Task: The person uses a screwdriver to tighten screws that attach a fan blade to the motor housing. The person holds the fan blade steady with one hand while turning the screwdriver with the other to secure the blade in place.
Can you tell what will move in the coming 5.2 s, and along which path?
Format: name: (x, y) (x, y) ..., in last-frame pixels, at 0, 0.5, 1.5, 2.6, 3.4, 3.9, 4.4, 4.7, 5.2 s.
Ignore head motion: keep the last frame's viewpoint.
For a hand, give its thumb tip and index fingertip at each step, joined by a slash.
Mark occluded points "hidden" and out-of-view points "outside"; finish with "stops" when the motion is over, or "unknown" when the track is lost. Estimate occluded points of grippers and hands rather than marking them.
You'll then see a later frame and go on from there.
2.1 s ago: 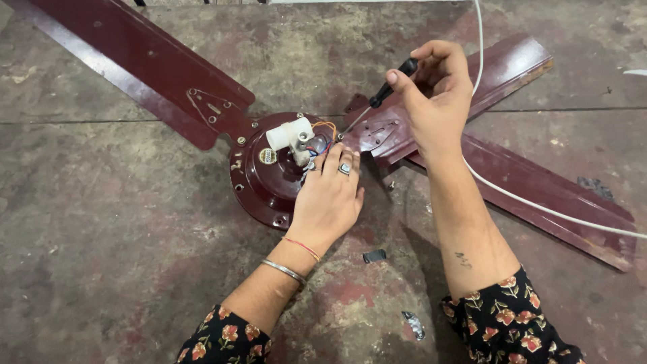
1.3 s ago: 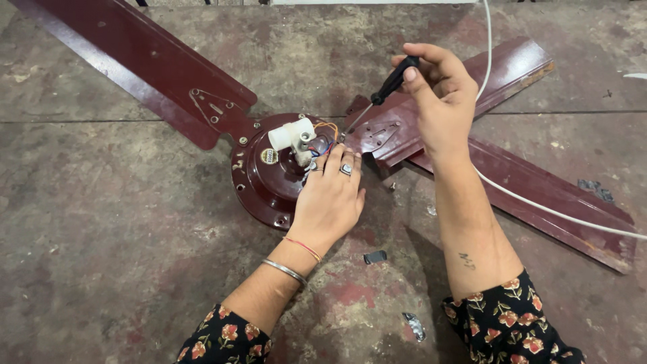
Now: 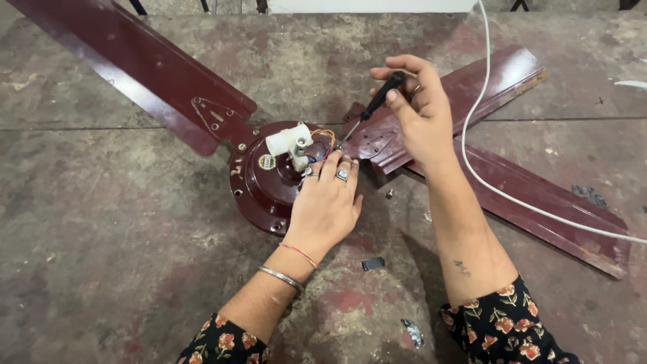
black-handled screwdriver: (370, 110) (369, 109) (394, 115) (425, 114) (394, 108) (392, 111) (390, 109) stops
maroon fan blade with rusty edge: (467, 97) (467, 97) (449, 102) (475, 99) (488, 95) stops
left hand: (360, 198)/(351, 162) (360, 195)/(351, 159) (361, 192)/(354, 156) (365, 185)/(358, 121) (364, 185)/(337, 118) (364, 187)/(342, 119) stops
right hand: (387, 93)/(393, 63) (366, 101)/(386, 62) (384, 124)/(390, 112) (414, 120)/(433, 92) (411, 88)/(438, 66) (408, 91)/(433, 71) (402, 89)/(427, 67) (391, 90)/(421, 75) (394, 88)/(416, 70)

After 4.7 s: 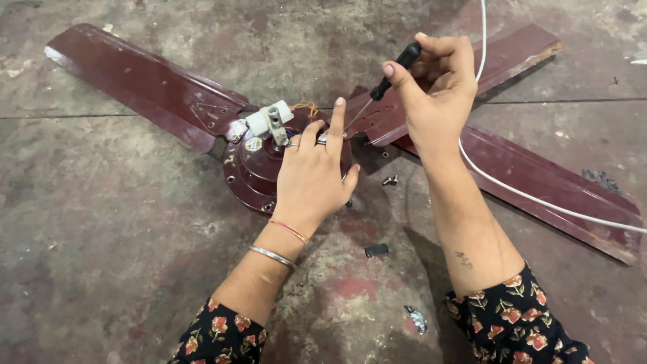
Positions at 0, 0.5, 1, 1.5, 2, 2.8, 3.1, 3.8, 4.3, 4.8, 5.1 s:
maroon fan blade with rusty edge: (485, 68) (484, 67) (479, 69) (480, 70) (479, 70) (479, 66) (490, 64) (494, 56) (493, 55) (491, 58) (493, 53)
right hand: (386, 63)/(417, 47) (389, 61)/(412, 41) (399, 70)/(411, 41) (399, 68)/(408, 36) (394, 72)/(399, 38) (393, 66)/(400, 34) (399, 65)/(405, 36) (411, 59)/(421, 35) (416, 51)/(410, 40) (405, 66)/(419, 30) (391, 61)/(413, 38)

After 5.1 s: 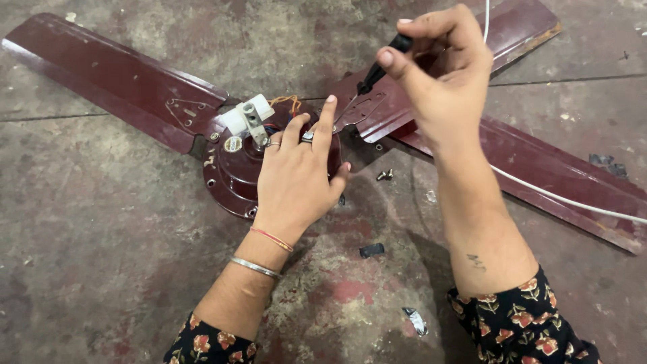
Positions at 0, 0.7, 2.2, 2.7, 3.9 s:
maroon fan motor housing with blade: (256, 160) (258, 160) (255, 161) (255, 164) (269, 164)
maroon fan blade with rusty edge: (493, 38) (484, 50) (479, 52) (476, 57) (470, 64)
small silver screw: (335, 128) (334, 133) hidden hidden (324, 146)
left hand: (348, 167)/(327, 95) (346, 171)/(326, 100) (344, 171)/(325, 101) (344, 170)/(330, 109) (346, 196)/(334, 162)
right hand: (380, 51)/(403, 25) (384, 57)/(408, 14) (393, 57)/(403, 4) (380, 65)/(393, 28) (390, 65)/(388, 32)

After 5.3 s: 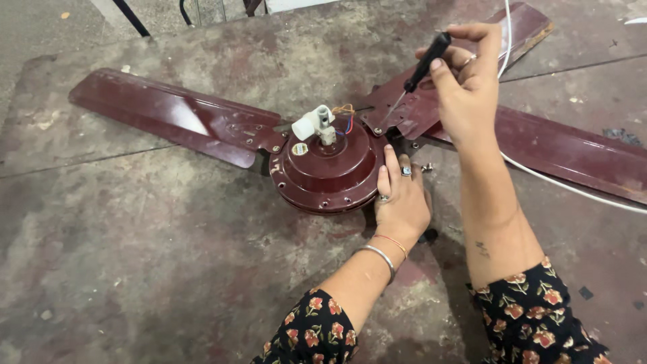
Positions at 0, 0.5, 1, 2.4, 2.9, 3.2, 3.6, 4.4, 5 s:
black-handled screwdriver: (414, 81) (412, 79) (414, 79) (395, 70) (409, 71) (400, 69) stops
maroon fan blade with rusty edge: (503, 42) (495, 43) (502, 35) (539, 26) stops
small silver screw: (377, 131) (381, 129) (383, 126) (396, 124) hidden hidden hidden hidden hidden
left hand: (419, 189)/(409, 164) (421, 185)/(410, 159) (420, 187)/(412, 159) (393, 80)/(389, 53) (402, 82)/(404, 43) (397, 84)/(398, 56) (411, 86)/(396, 58) (405, 89)/(397, 54) (390, 92)/(395, 61)
right hand: (434, 60)/(457, 29) (417, 54)/(447, 35) (418, 45)/(444, 31) (412, 77)/(407, 55) (414, 59)/(421, 37) (413, 65)/(414, 52) (415, 71)/(409, 55) (418, 63)/(407, 47) (415, 67)/(416, 47)

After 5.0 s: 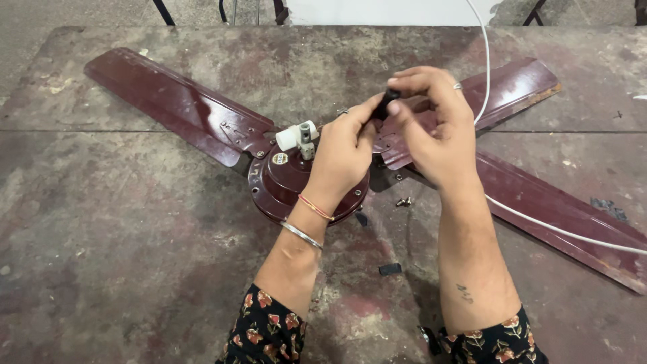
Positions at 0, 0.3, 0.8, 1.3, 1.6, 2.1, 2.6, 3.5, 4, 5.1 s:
black-handled screwdriver: (382, 109) (381, 116) (384, 120) (395, 120) (402, 120) (387, 114) (387, 115) (384, 139) (401, 173) (397, 127)
maroon fan blade with rusty edge: (483, 95) (483, 95) (483, 95) (483, 95) (483, 95) (483, 95) (483, 95) (483, 95) (470, 151) (485, 120)
left hand: (372, 124)/(381, 95) (384, 129)/(377, 94) (390, 135)/(386, 97) (376, 131)/(385, 89) (358, 127)/(379, 90) (355, 153)/(365, 96) (352, 153)/(363, 108) (378, 171)/(374, 137) (368, 204)/(367, 166) (369, 197)/(362, 165)
right hand: (395, 105)/(397, 87) (397, 104)/(387, 83) (401, 109)/(394, 82) (410, 98)/(423, 89) (418, 122)/(415, 109) (410, 112)/(411, 105) (402, 107)/(394, 102) (399, 140)/(399, 130) (411, 172)/(426, 176) (401, 129)/(418, 105)

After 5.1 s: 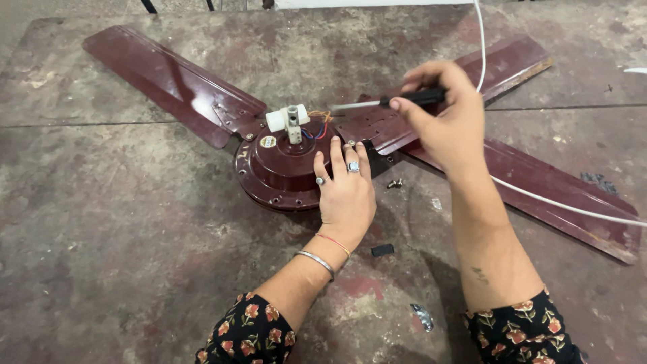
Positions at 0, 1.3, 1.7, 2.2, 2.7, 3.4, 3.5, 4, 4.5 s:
maroon fan blade with rusty edge: (475, 81) (482, 65) (479, 69) (478, 72) (485, 69) stops
right hand: (393, 103)/(410, 78) (399, 99)/(421, 58) (399, 99)/(420, 58) (396, 91)/(415, 49) (398, 73)/(415, 46) (419, 62)/(412, 47) (415, 67)/(408, 46) (405, 72)/(404, 44) (400, 66)/(405, 42)

